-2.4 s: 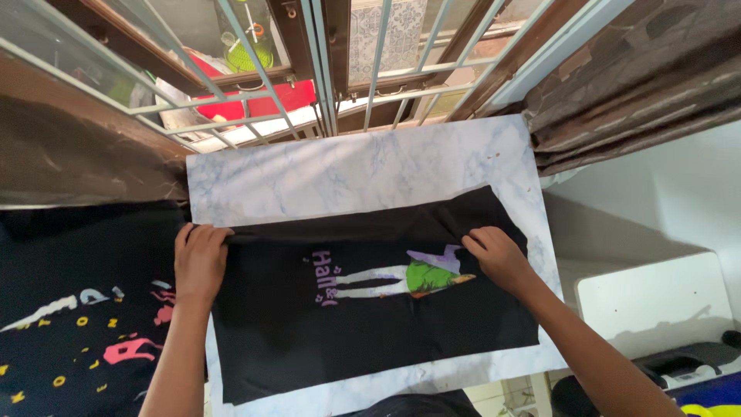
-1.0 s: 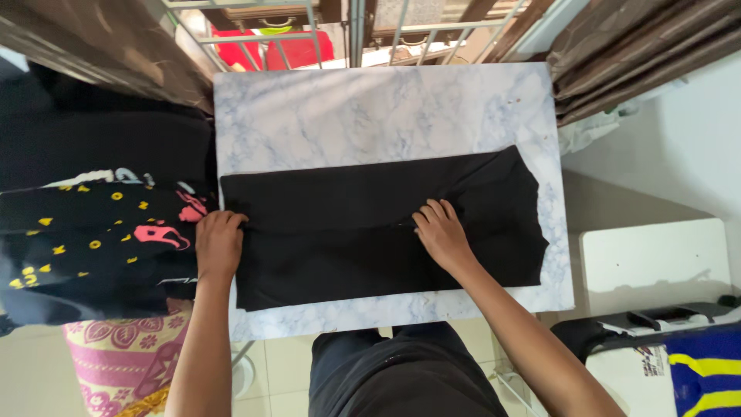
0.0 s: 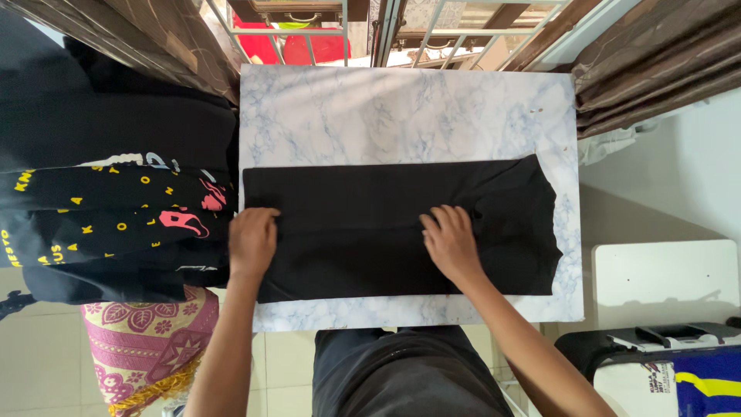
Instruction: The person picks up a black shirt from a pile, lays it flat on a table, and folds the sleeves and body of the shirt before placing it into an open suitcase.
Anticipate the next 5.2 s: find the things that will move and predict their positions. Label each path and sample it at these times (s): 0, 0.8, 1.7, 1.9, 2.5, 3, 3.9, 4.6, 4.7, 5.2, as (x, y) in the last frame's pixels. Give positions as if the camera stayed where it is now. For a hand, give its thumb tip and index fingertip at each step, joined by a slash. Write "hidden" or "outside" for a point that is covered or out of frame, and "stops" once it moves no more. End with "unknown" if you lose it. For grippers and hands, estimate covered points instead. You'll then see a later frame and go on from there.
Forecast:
black T-shirt with cartoon print: (396, 229) (403, 226) (401, 228) (400, 230) (402, 229) (403, 225) (404, 230) (423, 230) stops
left hand: (271, 221)/(276, 215) (330, 212)/(316, 184) (379, 207)/(377, 178) (395, 205)/(395, 178) (283, 186)/(264, 165) (284, 184)/(252, 165) (481, 214)/(468, 196) (469, 220)/(469, 211) (460, 227)/(465, 220) (469, 211)/(475, 203)
right hand: (426, 233)/(425, 216) (397, 256)/(395, 222) (395, 215)/(399, 188) (399, 209)/(409, 177) (395, 214)/(411, 178) (397, 210)/(412, 174) (542, 212)/(540, 214) (524, 222)/(527, 215) (543, 237)/(544, 230) (541, 225)/(542, 220)

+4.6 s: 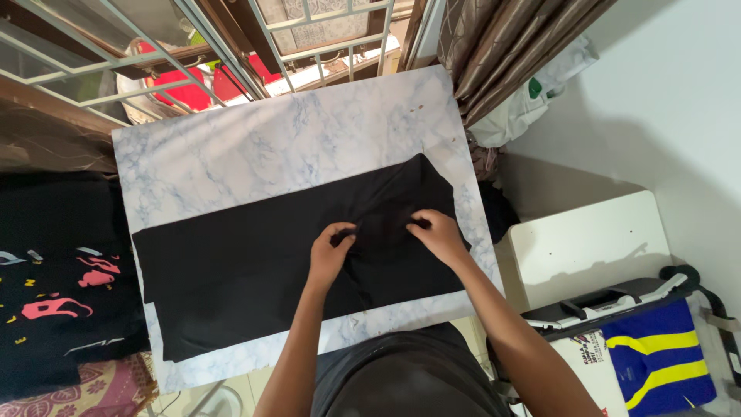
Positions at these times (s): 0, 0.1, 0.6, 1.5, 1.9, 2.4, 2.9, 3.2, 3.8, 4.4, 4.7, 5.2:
black T-shirt with cartoon print: (307, 257) (308, 255) (305, 259) (300, 254) (301, 253) (307, 248) (304, 255) (306, 262) (302, 270) (302, 271) (299, 277) (298, 263)
left hand: (353, 238)/(352, 228) (344, 246)/(348, 239) (345, 230)/(351, 221) (377, 198)/(381, 176) (373, 196)/(373, 175) (354, 210)/(351, 178) (355, 212)/(352, 183) (399, 253)/(384, 230) (345, 291)/(355, 274) (329, 300)/(339, 289) (332, 284)/(334, 271) (329, 217)/(327, 215)
right hand: (410, 228)/(414, 219) (426, 241)/(429, 233) (429, 226)/(433, 220) (418, 160)/(427, 170) (424, 159)/(430, 172) (367, 195)/(361, 174) (454, 190)/(457, 178) (411, 256)/(418, 250) (412, 291)/(410, 280) (405, 320)/(399, 305) (413, 306)/(411, 296) (414, 203)/(415, 198)

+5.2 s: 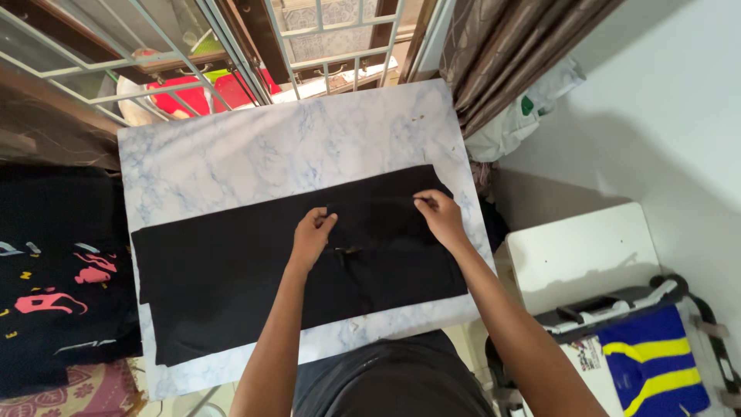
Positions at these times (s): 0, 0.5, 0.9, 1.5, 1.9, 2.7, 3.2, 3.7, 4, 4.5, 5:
left hand: (335, 216)/(332, 215) (325, 209)/(317, 198) (333, 239)/(328, 236) (327, 246)/(326, 244) (322, 238)/(316, 232) (360, 235)/(349, 209) (354, 222)/(337, 197) (350, 239)/(328, 192) (354, 254)/(325, 192) stops
right hand: (417, 202)/(418, 198) (405, 177)/(403, 169) (429, 227)/(429, 229) (425, 235)/(426, 234) (425, 233)/(425, 233) (381, 265)/(383, 238) (389, 224)/(399, 199) (341, 222)/(340, 196) (373, 220)/(374, 190) (342, 217)/(346, 187) (391, 194)/(396, 166)

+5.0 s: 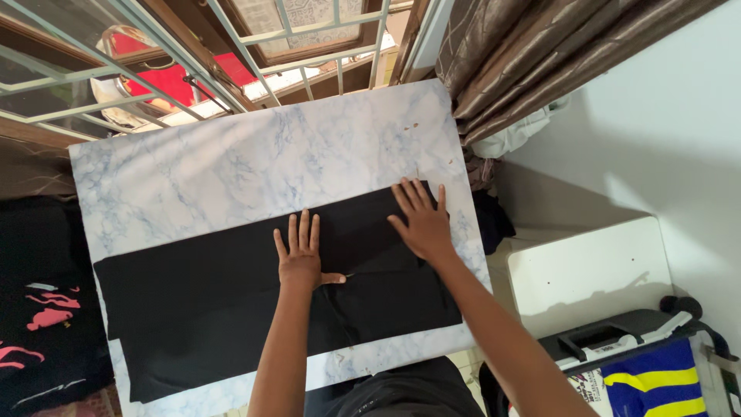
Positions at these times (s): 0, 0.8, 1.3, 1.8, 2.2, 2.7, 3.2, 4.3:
black T-shirt with cartoon print: (278, 288) (287, 282) (283, 284) (282, 286) (283, 284) (284, 288) (299, 294) (286, 312)
left hand: (345, 284)/(313, 215) (345, 280)/(314, 214) (350, 271)/(313, 212) (351, 278)/(313, 213) (350, 278)/(313, 210) (346, 291)/(312, 212) (311, 296)/(281, 266) (137, 364)/(119, 355)
right hand: (389, 218)/(395, 185) (356, 259)/(357, 221) (373, 250)/(380, 221) (374, 229)/(377, 193) (398, 229)/(407, 198) (412, 271)/(415, 239) (378, 299)/(386, 259) (347, 298)/(354, 270)

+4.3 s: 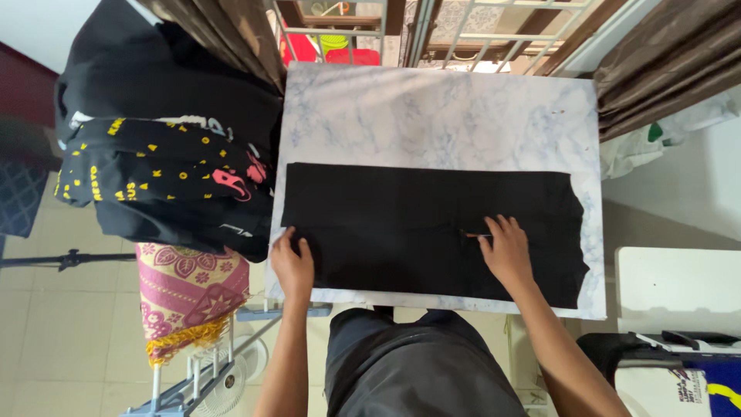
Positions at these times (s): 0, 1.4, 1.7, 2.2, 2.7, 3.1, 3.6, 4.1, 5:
black T-shirt with cartoon print: (431, 233) (428, 231) (424, 237) (446, 237) (478, 238) (480, 239) (477, 238) (481, 239) (475, 239)
left hand: (302, 240)/(291, 228) (301, 215)/(291, 215) (303, 218)/(296, 219) (345, 225)/(336, 220) (424, 231)/(414, 221) (443, 233)/(435, 226) (452, 233)/(443, 225) (464, 234)/(450, 224) (373, 299)/(376, 286)
right hand: (479, 239)/(490, 218) (304, 210)/(307, 215) (311, 205)/(311, 212) (356, 211)/(343, 216) (446, 219)/(423, 222) (482, 240)/(466, 246) (474, 251)/(466, 255) (472, 251)/(465, 256) (426, 284)/(433, 282)

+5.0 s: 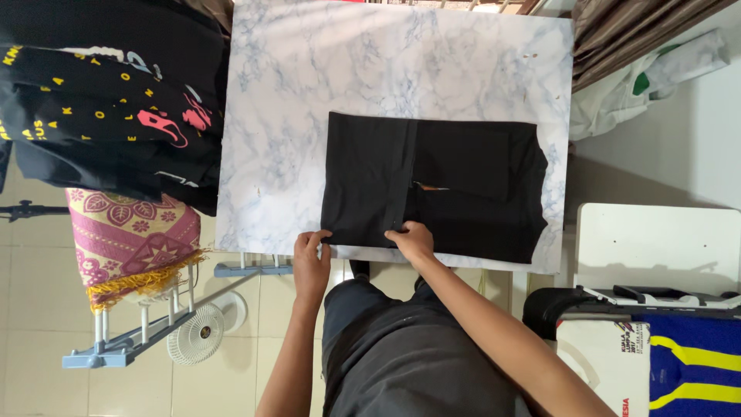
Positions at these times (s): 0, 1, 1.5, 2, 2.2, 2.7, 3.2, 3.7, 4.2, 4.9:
black T-shirt with cartoon print: (433, 186) (431, 182) (427, 182) (432, 180) (432, 179) (430, 179) (430, 184) (430, 187) (430, 193) (380, 194)
left hand: (326, 245)/(328, 233) (352, 197)/(343, 175) (348, 168)/(343, 147) (350, 142)/(346, 116) (348, 142)/(343, 114) (360, 148)/(340, 109) (357, 210)/(353, 184) (366, 211)/(345, 180) (334, 181)/(319, 185) (276, 178)/(271, 183)
right hand: (386, 234)/(395, 233) (374, 232)/(375, 205) (369, 189)/(379, 158) (369, 179)/(382, 157) (351, 152)/(362, 126) (383, 149)/(400, 118) (360, 210)/(368, 182) (388, 245)/(395, 205) (463, 215)/(471, 181) (377, 210)/(379, 193)

